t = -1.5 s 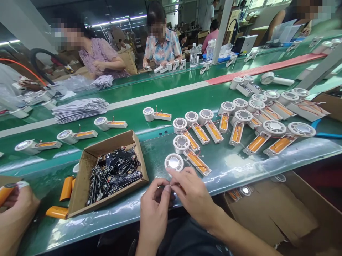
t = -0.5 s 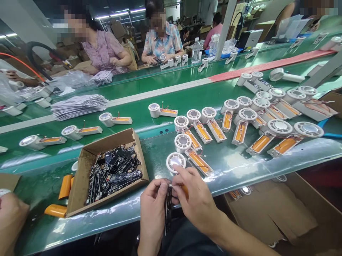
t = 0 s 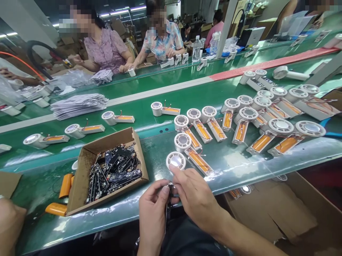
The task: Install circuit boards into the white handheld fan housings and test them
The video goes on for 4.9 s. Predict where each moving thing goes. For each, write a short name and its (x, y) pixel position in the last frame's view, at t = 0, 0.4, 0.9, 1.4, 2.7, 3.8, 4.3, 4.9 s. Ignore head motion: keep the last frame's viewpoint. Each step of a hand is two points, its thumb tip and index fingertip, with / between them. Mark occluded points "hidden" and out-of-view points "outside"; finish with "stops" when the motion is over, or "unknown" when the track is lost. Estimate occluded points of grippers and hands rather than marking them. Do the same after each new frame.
white handheld fan housing: (177, 166) (177, 165) (177, 166) (177, 167) (178, 167) (181, 170) (178, 167) (176, 175)
black circuit board: (169, 204) (171, 203) (171, 204) (172, 201) (172, 202) (200, 205) (206, 203) (192, 182)
left hand: (173, 184)/(171, 183) (174, 185)/(171, 185) (174, 187)/(174, 187) (174, 185)/(174, 184) (176, 188)/(175, 186) (180, 188)/(168, 165) (183, 178)/(158, 155) (176, 182)/(156, 159)
right hand: (179, 182)/(168, 164) (180, 181)/(170, 159) (182, 183)/(168, 163) (183, 182)/(169, 160) (183, 180)/(174, 163) (188, 185)/(185, 183) (192, 171)/(190, 175) (190, 185)/(182, 178)

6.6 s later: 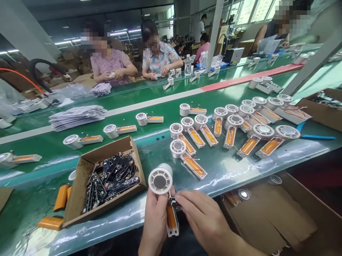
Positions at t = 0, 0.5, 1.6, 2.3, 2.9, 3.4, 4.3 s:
white handheld fan housing: (164, 191) (166, 185) (157, 177) (151, 147) stops
black circuit board: (175, 203) (180, 195) (169, 196) (155, 157) stops
white handheld fan housing: (184, 156) (184, 156) (184, 156) (181, 152) (177, 174) stops
left hand: (169, 186)/(168, 185) (167, 185)/(162, 173) (159, 181)/(149, 169) (163, 188)/(160, 174) (174, 184)/(178, 182) (176, 181)/(180, 181) (174, 181)/(174, 180)
right hand: (188, 206)/(174, 198) (191, 200)/(175, 187) (172, 209)/(164, 182) (168, 164)/(164, 156) (194, 193)/(188, 172) (181, 184)/(178, 178) (178, 177)/(175, 184)

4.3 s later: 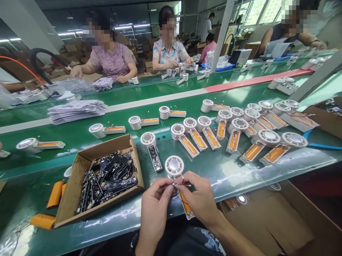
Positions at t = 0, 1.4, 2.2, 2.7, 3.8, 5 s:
white handheld fan housing: (178, 178) (178, 177) (178, 172) stops
left hand: (175, 184)/(174, 183) (116, 154)/(122, 146) (169, 189)/(168, 185) (171, 191)/(169, 186) (170, 192)/(174, 191) (167, 190)/(168, 186)
right hand: (179, 181)/(176, 188) (178, 184)/(175, 188) (177, 184)/(170, 195) (176, 185)/(171, 196) (177, 191)/(166, 193) (178, 184)/(167, 172)

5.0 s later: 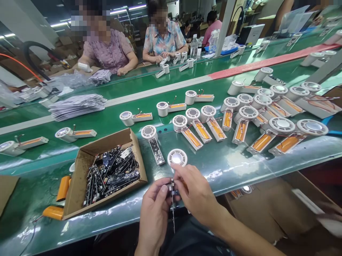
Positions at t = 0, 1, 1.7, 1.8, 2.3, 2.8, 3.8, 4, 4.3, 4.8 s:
white handheld fan housing: (178, 164) (178, 165) (177, 165) (177, 164) (180, 175) (178, 172) (177, 166) stops
right hand: (180, 178)/(168, 166) (181, 180)/(167, 174) (177, 178)/(166, 178) (182, 176)/(171, 174) (184, 190)/(176, 197) (177, 177)/(164, 165) (178, 182)/(168, 169) (178, 182)/(166, 169) (180, 183)/(166, 170) (180, 184)/(164, 173)

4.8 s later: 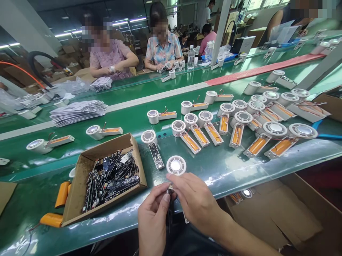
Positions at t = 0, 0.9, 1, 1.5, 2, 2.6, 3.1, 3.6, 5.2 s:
white handheld fan housing: (177, 171) (176, 171) (176, 171) (177, 171) (180, 180) (177, 182) (177, 181) (175, 183) (167, 190)
black circuit board: (170, 207) (171, 208) (170, 208) (170, 207) (205, 203) (207, 210) (202, 213) (190, 205) (178, 200)
left hand: (171, 193)/(169, 186) (170, 192)/(168, 185) (170, 193)/(168, 186) (171, 194)/(171, 189) (172, 196)/(167, 177) (176, 183)/(166, 162) (182, 190)/(164, 160) (174, 192)/(154, 163) (175, 185)/(172, 180)
right hand: (180, 188)/(164, 177) (179, 185)/(167, 175) (179, 185)/(166, 175) (178, 187)/(165, 174) (190, 186)/(186, 183) (196, 180)/(195, 183) (193, 191)/(192, 189) (189, 203)/(185, 199) (194, 200)/(180, 196)

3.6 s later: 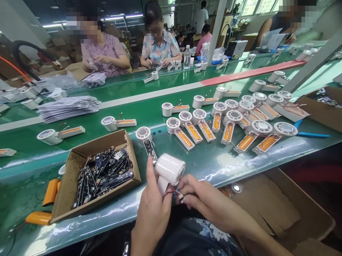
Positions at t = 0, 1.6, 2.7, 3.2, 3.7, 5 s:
white handheld fan housing: (168, 177) (160, 184) (162, 185) (163, 182) (163, 179) (156, 171)
black circuit board: (182, 198) (171, 193) (174, 195) (178, 192) (174, 190) (166, 189)
left hand: (167, 187)/(148, 159) (168, 179)/(166, 175) (169, 179)/(168, 179) (170, 183)/(168, 175) (167, 177)/(165, 171) (157, 173)/(151, 164)
right hand: (181, 196)/(178, 192) (186, 193)/(173, 190) (188, 190)/(175, 190) (189, 189)/(176, 187) (190, 188)/(174, 183) (169, 203)/(165, 173)

